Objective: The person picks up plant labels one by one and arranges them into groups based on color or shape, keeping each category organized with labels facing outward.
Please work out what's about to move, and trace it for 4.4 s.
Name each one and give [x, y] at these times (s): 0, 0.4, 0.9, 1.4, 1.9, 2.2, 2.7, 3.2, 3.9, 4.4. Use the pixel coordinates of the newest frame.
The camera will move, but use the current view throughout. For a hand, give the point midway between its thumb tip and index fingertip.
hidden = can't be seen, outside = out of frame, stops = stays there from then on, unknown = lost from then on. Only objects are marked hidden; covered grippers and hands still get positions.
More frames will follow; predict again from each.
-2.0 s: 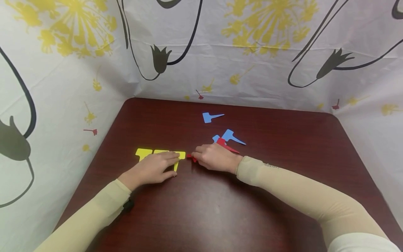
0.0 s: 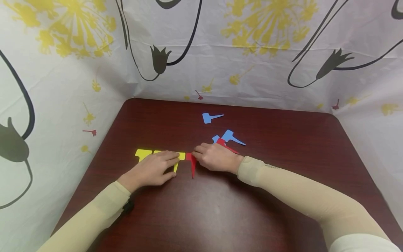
red plant label: hidden hidden [210, 151] [209, 151] [209, 151] [211, 151] [214, 149] [218, 147] [213, 157] [211, 159]
left hand: [181, 167] [185, 165] [196, 167] [200, 167] stops
right hand: [199, 158] [206, 149] [216, 152] [213, 153] [214, 152] [215, 151] [220, 147] [223, 146] [221, 162] [216, 167]

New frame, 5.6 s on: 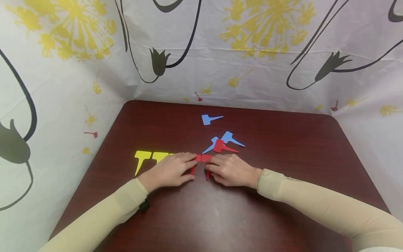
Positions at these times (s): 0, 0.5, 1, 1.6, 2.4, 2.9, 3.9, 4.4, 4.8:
red plant label: [222, 146] [222, 146] [222, 146] [222, 146] [222, 146] [219, 145] [224, 142] [229, 148] [227, 158]
left hand: [200, 170] [200, 172] [203, 171] [212, 170] [216, 172] stops
right hand: [212, 172] [213, 169] [217, 161] [230, 153] [231, 152] [229, 149] [233, 142] [235, 147] [238, 157]

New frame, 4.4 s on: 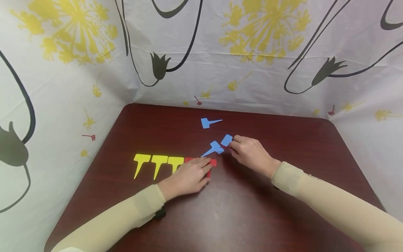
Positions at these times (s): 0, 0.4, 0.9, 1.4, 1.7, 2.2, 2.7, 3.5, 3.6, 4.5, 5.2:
red plant label: [228, 150] [226, 160] [223, 163] [224, 166] [224, 167] stops
blue plant label: [227, 140] [227, 140] [227, 140] [227, 140] [227, 140] [227, 140] [227, 140] [229, 141] [229, 141] [234, 146] [239, 156]
left hand: [215, 173] [214, 175] [215, 175] [214, 175] [214, 175] [215, 171] [227, 173] [232, 175] stops
right hand: [234, 150] [237, 159] [231, 167] [230, 168] [230, 169] [231, 160] [238, 149] [240, 146] [240, 147] [243, 147] [245, 160]

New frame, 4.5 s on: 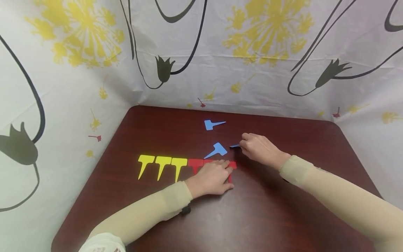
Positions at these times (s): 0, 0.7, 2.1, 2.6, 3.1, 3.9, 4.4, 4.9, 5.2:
blue plant label: [236, 146] [241, 156] [244, 169] stops
blue plant label: [219, 150] [219, 150] [219, 150] [219, 150] [218, 150] [214, 150] [219, 146] [232, 149] [241, 152]
left hand: [236, 178] [236, 178] [236, 178] [231, 176] [213, 174] [210, 174] [208, 173] [211, 172] [220, 173]
right hand: [247, 148] [248, 162] [251, 173] [246, 161] [226, 150] [224, 153] [227, 149] [238, 151] [247, 153]

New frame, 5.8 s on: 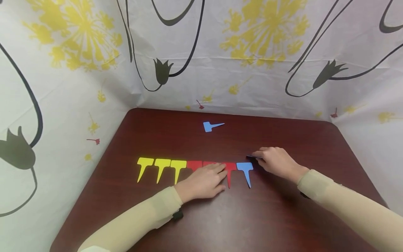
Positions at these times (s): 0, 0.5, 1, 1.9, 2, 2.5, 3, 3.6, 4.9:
blue plant label: [253, 157] [259, 162] [258, 164] [261, 168] stops
blue plant label: [210, 127] [210, 127] [210, 127] [210, 127] [210, 127] [210, 127] [210, 127] [209, 127] [223, 129]
right hand: [260, 157] [266, 163] [267, 166] [265, 160] [262, 155] [238, 135] [226, 126] [221, 126] [235, 128]

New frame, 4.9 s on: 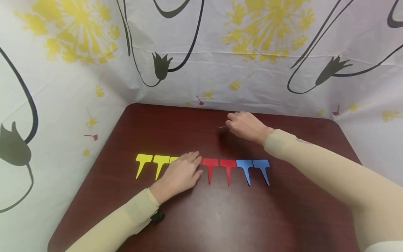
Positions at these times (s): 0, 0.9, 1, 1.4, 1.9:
blue plant label: [224, 127] [264, 145] [267, 149] [275, 157] [277, 161]
left hand: [205, 164] [217, 166] [218, 167] [218, 171] [219, 173]
right hand: [235, 125] [284, 149] [287, 153] [296, 161] [291, 169]

